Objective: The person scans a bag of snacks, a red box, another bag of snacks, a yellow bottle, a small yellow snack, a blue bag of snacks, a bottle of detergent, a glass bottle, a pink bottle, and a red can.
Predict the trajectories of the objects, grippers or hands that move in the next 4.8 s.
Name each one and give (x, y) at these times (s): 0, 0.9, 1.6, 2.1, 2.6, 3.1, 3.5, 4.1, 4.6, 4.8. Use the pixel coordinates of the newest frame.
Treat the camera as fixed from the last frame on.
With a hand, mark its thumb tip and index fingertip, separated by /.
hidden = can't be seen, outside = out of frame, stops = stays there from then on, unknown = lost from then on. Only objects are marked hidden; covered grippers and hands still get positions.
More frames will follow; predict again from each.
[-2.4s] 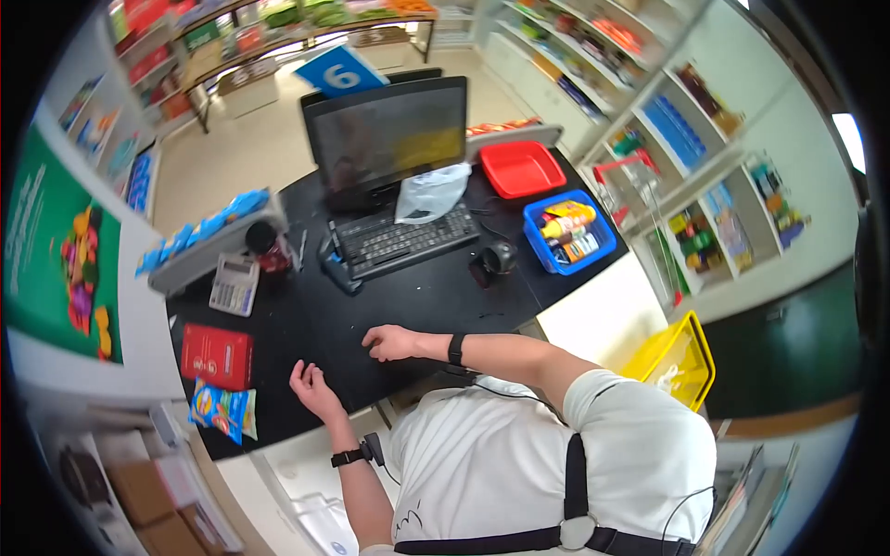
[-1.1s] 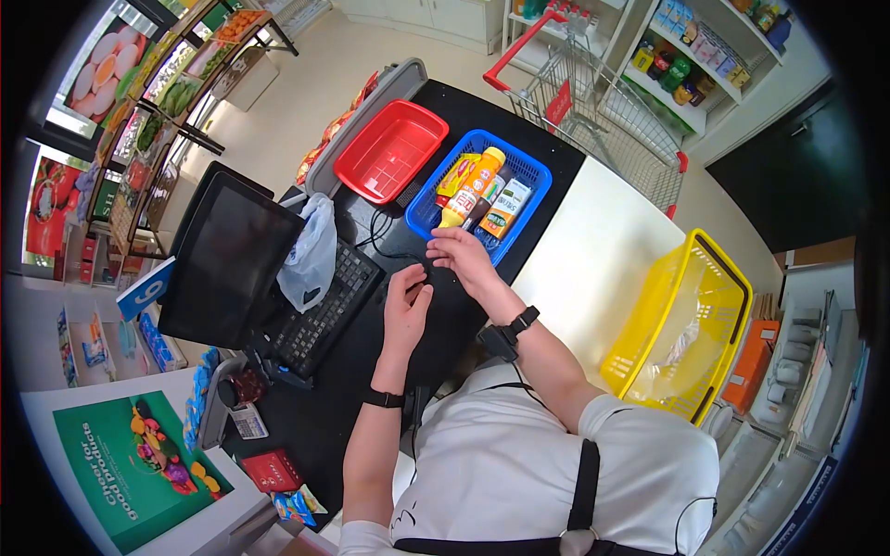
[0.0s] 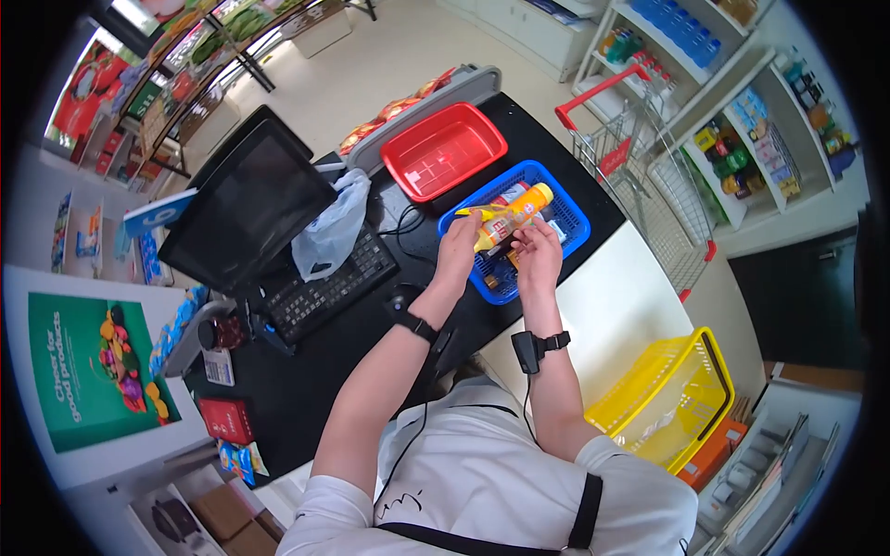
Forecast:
small yellow snack packet: (480, 213) (303, 390) (305, 395) (308, 380) (314, 381) (318, 395) (316, 392) (310, 378) stops
left hand: (469, 216)/(480, 217) (278, 419)/(280, 411) (278, 416)/(287, 400) (286, 407)/(290, 388) (292, 408)/(296, 390) (300, 412)/(294, 404) (297, 409)/(292, 399) (293, 404)/(295, 386) (289, 404)/(293, 386) (285, 403)/(293, 386)
right hand: (531, 228)/(531, 218) (299, 403)/(295, 391) (317, 402)/(298, 405) (317, 384)/(307, 361) (326, 387)/(320, 375) (330, 387)/(324, 391) (325, 383)/(317, 380) (326, 379)/(306, 357) (331, 379)/(310, 373) (330, 379)/(308, 373)

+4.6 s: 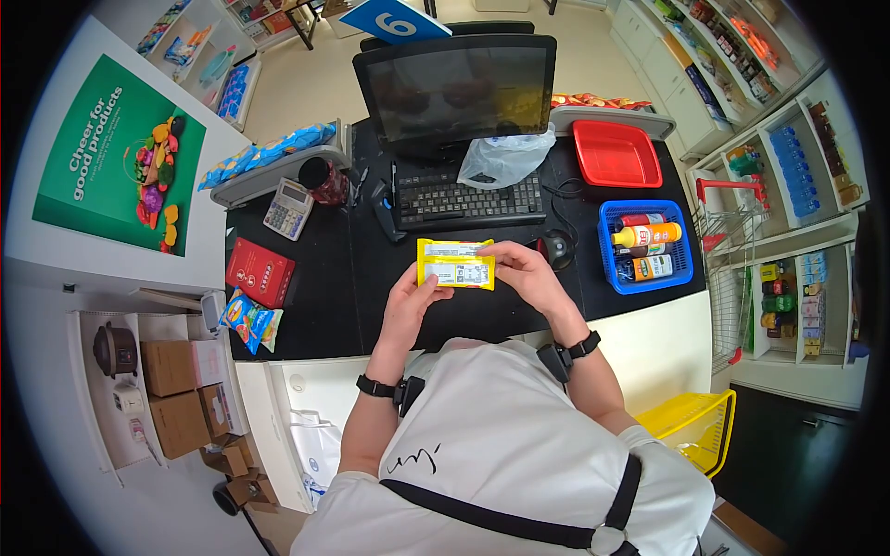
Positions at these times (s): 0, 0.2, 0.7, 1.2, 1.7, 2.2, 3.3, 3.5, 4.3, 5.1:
small yellow snack packet: (456, 264) (456, 264) (457, 269) (475, 240) (475, 246) (467, 253) (517, 261) (516, 260) (509, 262) (495, 259)
left hand: (432, 275)/(440, 260) (428, 272)/(440, 260) (428, 255)/(436, 241) (455, 270)/(449, 231) (452, 274)/(448, 237) (442, 266)/(450, 237) (509, 262)/(510, 243) (510, 262)/(510, 244) (494, 258)/(492, 254) (488, 254)/(498, 248)
right hand: (495, 271)/(479, 255) (496, 271)/(479, 253) (485, 278)/(475, 257) (480, 273)/(477, 244) (481, 278)/(476, 247) (491, 264)/(475, 249) (518, 272)/(508, 269) (518, 272)/(508, 268) (526, 275)/(523, 263) (513, 282)/(513, 281)

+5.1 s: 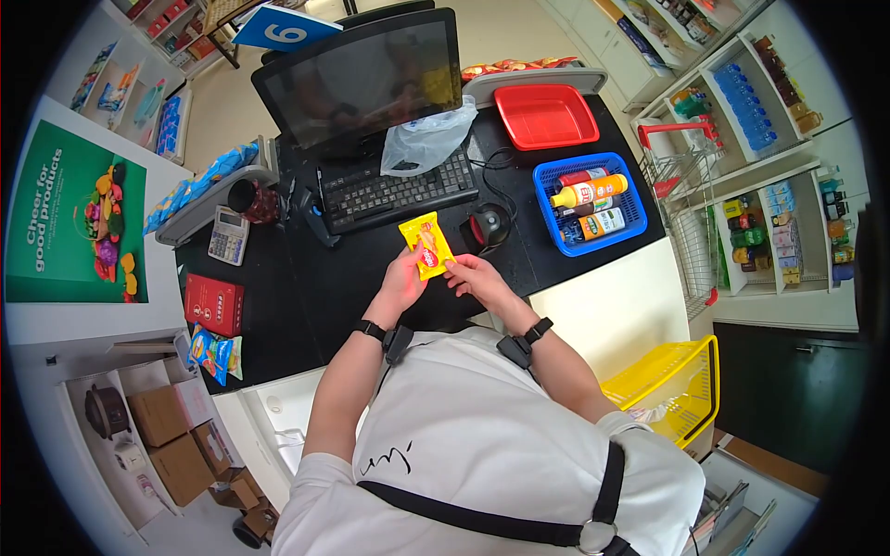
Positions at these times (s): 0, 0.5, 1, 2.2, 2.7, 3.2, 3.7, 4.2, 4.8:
small yellow snack packet: (427, 246) (440, 251) (443, 247) (454, 240) (342, 271) (301, 297) (279, 324) (264, 334) (253, 324)
left hand: (418, 242)/(429, 234) (427, 242)/(435, 237) (429, 235)/(436, 221) (446, 225)/(444, 219) (309, 276)/(318, 245) (286, 322)/(287, 314) (275, 345)/(275, 344) (271, 353)/(267, 352) (292, 333)/(289, 327)
right hand: (450, 265)/(451, 265) (460, 272)/(466, 267) (463, 274)/(466, 266) (463, 266)/(468, 263) (388, 291)/(375, 289) (320, 287)/(322, 282) (288, 302)/(289, 298) (269, 320)/(270, 315) (310, 307)/(309, 297)

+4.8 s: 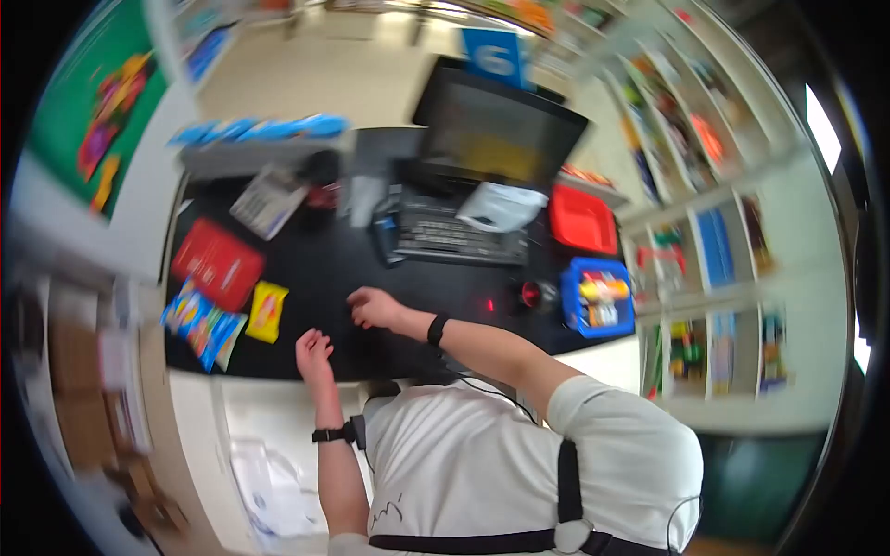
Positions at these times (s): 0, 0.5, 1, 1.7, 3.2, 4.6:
orange detergent bottle with yellow cap: (605, 289) (605, 289) (605, 289) (605, 291) (466, 300) (493, 288)
left hand: (320, 337)/(314, 329) (487, 286)/(485, 276) (589, 303)/(588, 291) (591, 299)/(588, 289) (418, 296)/(420, 291) (496, 260)/(495, 244)
right hand: (353, 316)/(348, 305) (528, 320)/(525, 314) (601, 312)/(600, 308) (610, 297)/(605, 292) (530, 292)/(517, 296) (513, 309)/(494, 312)

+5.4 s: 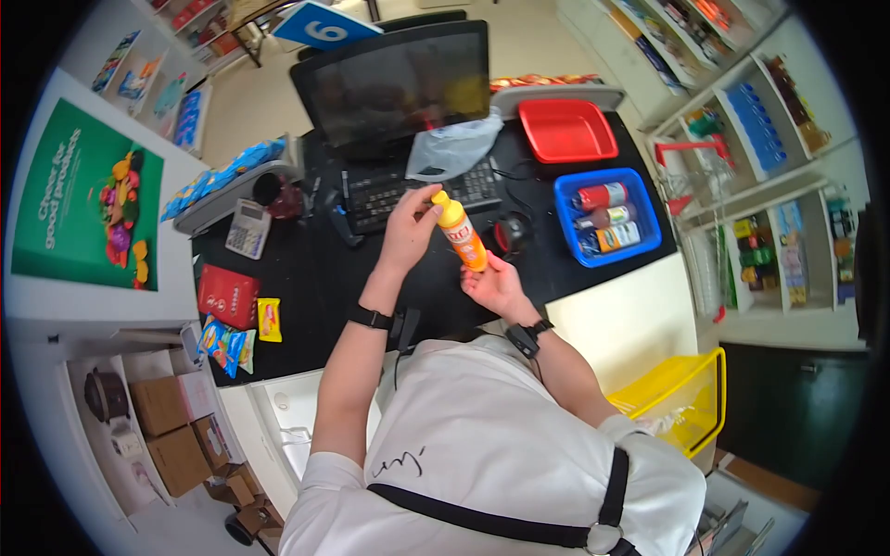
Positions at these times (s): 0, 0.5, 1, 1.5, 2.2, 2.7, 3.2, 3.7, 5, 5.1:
orange detergent bottle with yellow cap: (462, 234) (404, 279) (285, 281) (242, 279) stops
left hand: (441, 210)/(440, 189) (343, 287)/(337, 271) (239, 301)/(230, 295) (221, 283)/(211, 276) (258, 277)/(244, 264) (452, 255)/(459, 236) (567, 246)/(577, 230) (582, 252)/(582, 237) (605, 238)/(596, 229) (603, 235)/(594, 227)
right hand: (489, 251)/(465, 254) (445, 272)/(432, 278) (303, 281)/(302, 287) (250, 292)/(251, 285) (336, 273)/(328, 275) (514, 254)/(493, 247) (599, 239)/(591, 228) (645, 236)/(644, 230) (652, 239)/(651, 234) (653, 242)/(652, 235)

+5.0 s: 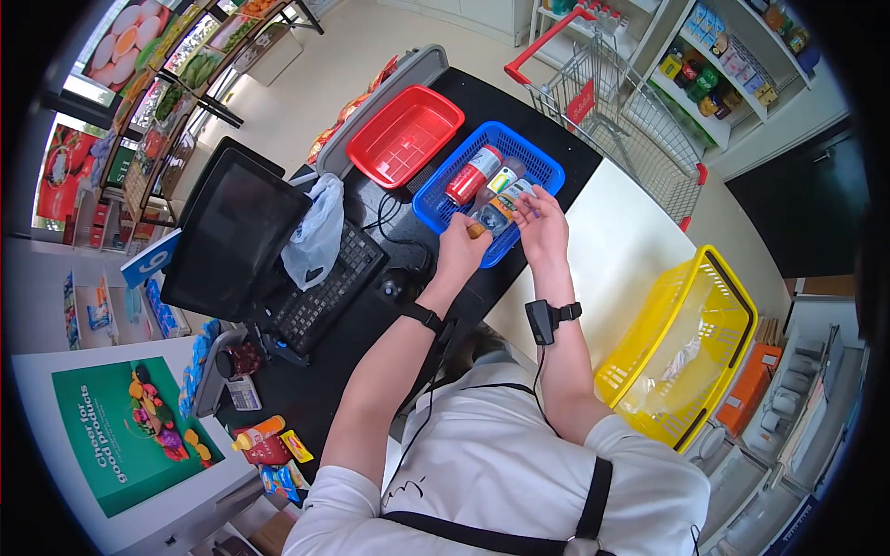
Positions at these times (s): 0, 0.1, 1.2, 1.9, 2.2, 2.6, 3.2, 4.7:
clear glass bottle with white and orange label: (502, 207) (500, 206) (337, 388) (317, 398) (317, 395) (319, 392) (320, 387) (347, 383)
left hand: (485, 231)/(471, 227) (482, 229)/(469, 226) (324, 431)/(311, 423) (315, 444)/(295, 438) (308, 436)/(288, 427) (291, 425)/(280, 418) (289, 424)/(279, 415) (314, 411)/(304, 408)
right hand: (534, 197)/(534, 187) (537, 199)/(536, 188) (359, 351)/(343, 330) (343, 379)/(313, 345) (344, 369)/(321, 337) (346, 359)/(336, 342) (347, 336)/(351, 354) (373, 351)/(369, 363)

